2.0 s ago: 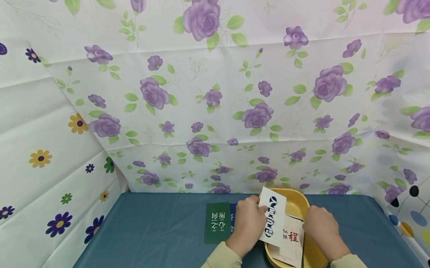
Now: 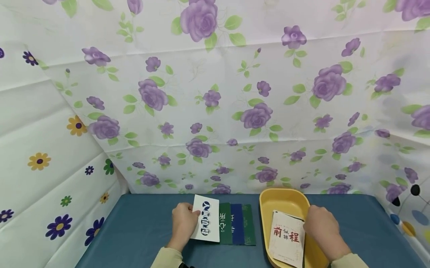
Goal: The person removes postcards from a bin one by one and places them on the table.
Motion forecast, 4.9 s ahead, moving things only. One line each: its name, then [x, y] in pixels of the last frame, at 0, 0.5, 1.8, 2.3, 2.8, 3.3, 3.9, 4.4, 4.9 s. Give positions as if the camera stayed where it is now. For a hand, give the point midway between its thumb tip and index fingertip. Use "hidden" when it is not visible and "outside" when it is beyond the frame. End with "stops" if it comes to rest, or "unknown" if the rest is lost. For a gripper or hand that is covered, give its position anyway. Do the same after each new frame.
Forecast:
left hand: [196, 209] [198, 215] [198, 216] [204, 201] [226, 188] [253, 192] [278, 210] [282, 221] [285, 231]

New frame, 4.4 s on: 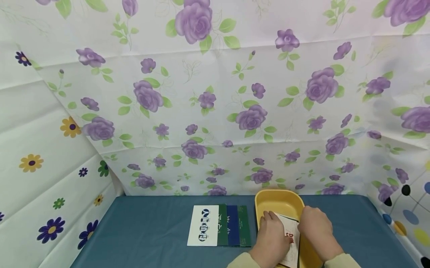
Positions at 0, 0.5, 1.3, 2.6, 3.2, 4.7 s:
cream postcard with red characters: [290, 240] [290, 240] [289, 238] [281, 235] [276, 227] [213, 198]
left hand: [277, 222] [280, 232] [277, 234] [272, 228] [265, 216] [203, 194]

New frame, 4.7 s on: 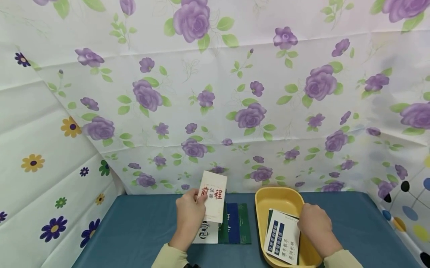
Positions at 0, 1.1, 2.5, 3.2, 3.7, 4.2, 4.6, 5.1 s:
cream postcard with red characters: [212, 197] [194, 220] [197, 222] [186, 224] stops
left hand: [203, 192] [186, 214] [186, 218] [203, 197] [228, 191] [249, 195] [266, 204] [277, 217]

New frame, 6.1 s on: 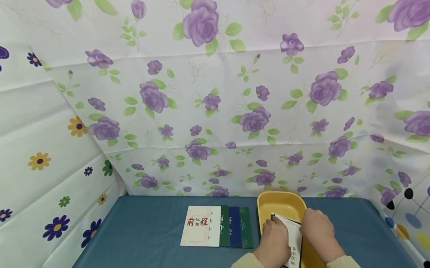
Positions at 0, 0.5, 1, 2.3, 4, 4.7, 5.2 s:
white postcard with navy text bars: [293, 242] [294, 240] [295, 241] [289, 236] [274, 221] [233, 196] [198, 201]
left hand: [279, 230] [279, 234] [279, 234] [272, 223] [260, 211] [221, 191] [186, 198]

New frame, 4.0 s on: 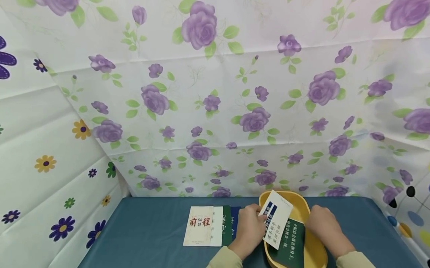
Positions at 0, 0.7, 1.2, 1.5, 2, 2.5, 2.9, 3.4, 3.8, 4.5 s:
white postcard with navy text bars: [274, 220] [233, 195] [199, 201] [189, 212] [191, 220] [192, 224] stops
left hand: [261, 211] [222, 191] [188, 199] [178, 208] [182, 216] [181, 221] [181, 225] [181, 226] [183, 219] [220, 192]

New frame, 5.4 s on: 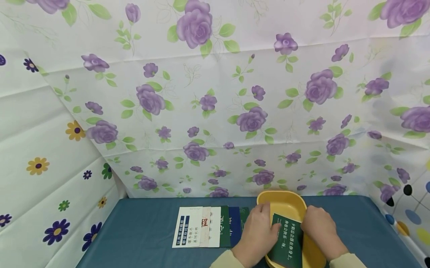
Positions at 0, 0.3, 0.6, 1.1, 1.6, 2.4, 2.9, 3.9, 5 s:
green postcard with lines of white text: [286, 241] [286, 241] [286, 241] [286, 241] [291, 237] [290, 235] [288, 231] [280, 226] [235, 200]
left hand: [271, 209] [278, 219] [279, 222] [283, 228] [281, 234] [279, 232] [276, 228] [270, 220] [225, 196]

